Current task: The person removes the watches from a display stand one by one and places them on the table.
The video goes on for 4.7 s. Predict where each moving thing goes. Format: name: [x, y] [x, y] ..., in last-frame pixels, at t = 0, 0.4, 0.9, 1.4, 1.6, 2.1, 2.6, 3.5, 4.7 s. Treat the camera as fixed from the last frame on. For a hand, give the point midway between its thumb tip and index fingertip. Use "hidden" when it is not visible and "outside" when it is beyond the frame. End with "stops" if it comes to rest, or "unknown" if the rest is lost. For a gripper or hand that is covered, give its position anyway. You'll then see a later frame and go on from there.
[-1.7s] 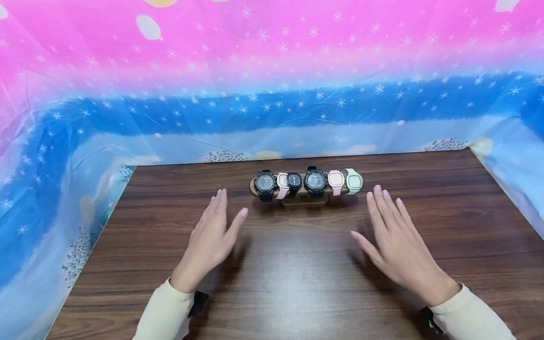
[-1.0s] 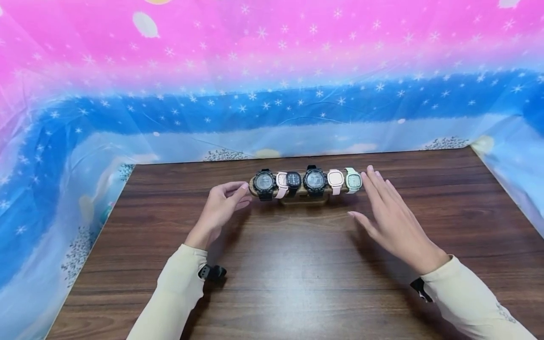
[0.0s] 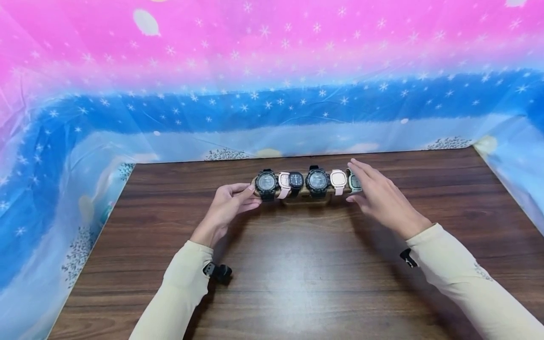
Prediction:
mint green watch: [354, 181] [354, 182] [355, 182] [356, 183] [358, 183] [367, 182] [379, 188] [345, 226] [287, 235]
right hand: [340, 181] [337, 180] [339, 180] [342, 181] [343, 181] [351, 181] [362, 186] [335, 220] [280, 231]

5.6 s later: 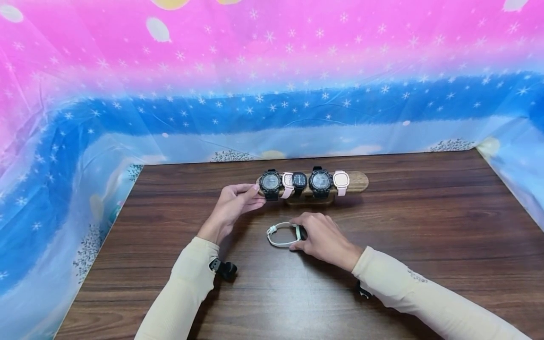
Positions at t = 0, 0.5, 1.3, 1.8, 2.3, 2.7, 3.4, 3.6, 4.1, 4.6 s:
right hand: [284, 233] [283, 233] [316, 221] [345, 207] [351, 187] [341, 182] [328, 182] [328, 182] [330, 182] [338, 182]

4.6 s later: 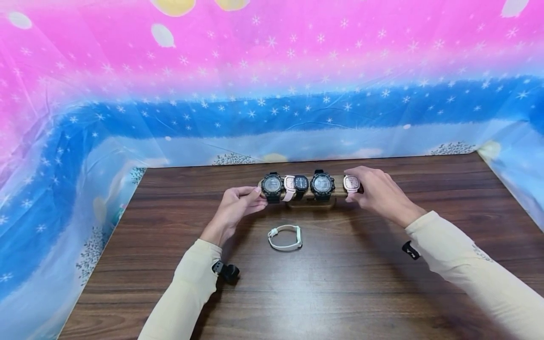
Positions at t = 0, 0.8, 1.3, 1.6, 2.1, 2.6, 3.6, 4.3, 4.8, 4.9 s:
pale pink watch: [351, 184] [362, 184] [367, 184] [374, 184] [381, 187] [379, 199] [358, 217] [341, 225] [335, 227] [334, 227]
right hand: [340, 185] [349, 184] [352, 184] [358, 184] [365, 187] [365, 198] [345, 214] [330, 223] [324, 225] [323, 225]

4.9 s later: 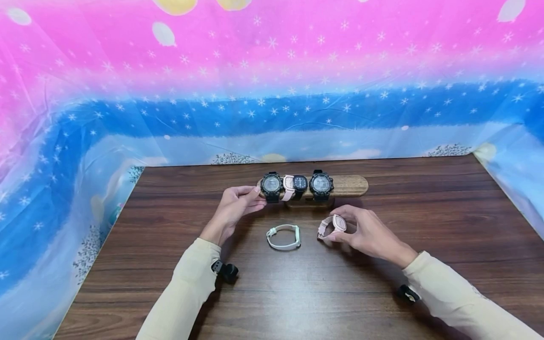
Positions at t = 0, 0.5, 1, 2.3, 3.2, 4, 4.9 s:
pale pink watch: [332, 227] [327, 230] [320, 233] stops
right hand: [321, 225] [319, 227] [314, 229] [315, 231] [343, 211] [339, 184] [309, 188]

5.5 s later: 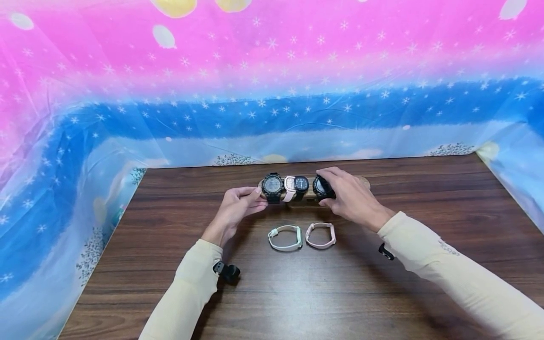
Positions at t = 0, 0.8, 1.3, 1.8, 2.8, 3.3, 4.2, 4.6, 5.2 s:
large black sports watch: [323, 187] [342, 186] [354, 185] [367, 185] [381, 196] [376, 206] [365, 220] [360, 227] [355, 231]
right hand: [312, 185] [330, 185] [340, 185] [353, 184] [366, 195] [363, 205] [355, 217] [351, 222] [347, 225]

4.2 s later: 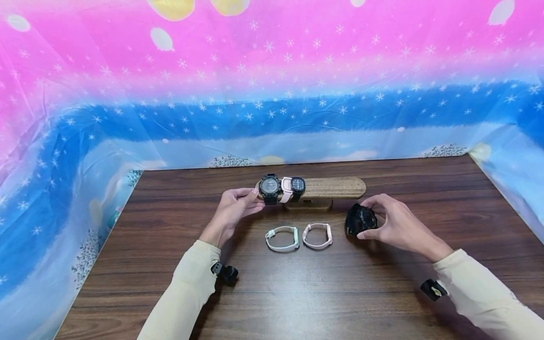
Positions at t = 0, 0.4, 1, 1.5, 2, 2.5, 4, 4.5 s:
large black sports watch: [361, 220] [356, 228] [351, 231] stops
right hand: [352, 218] [348, 223] [344, 225] [344, 227] [346, 227] [346, 228] [355, 193] [352, 184]

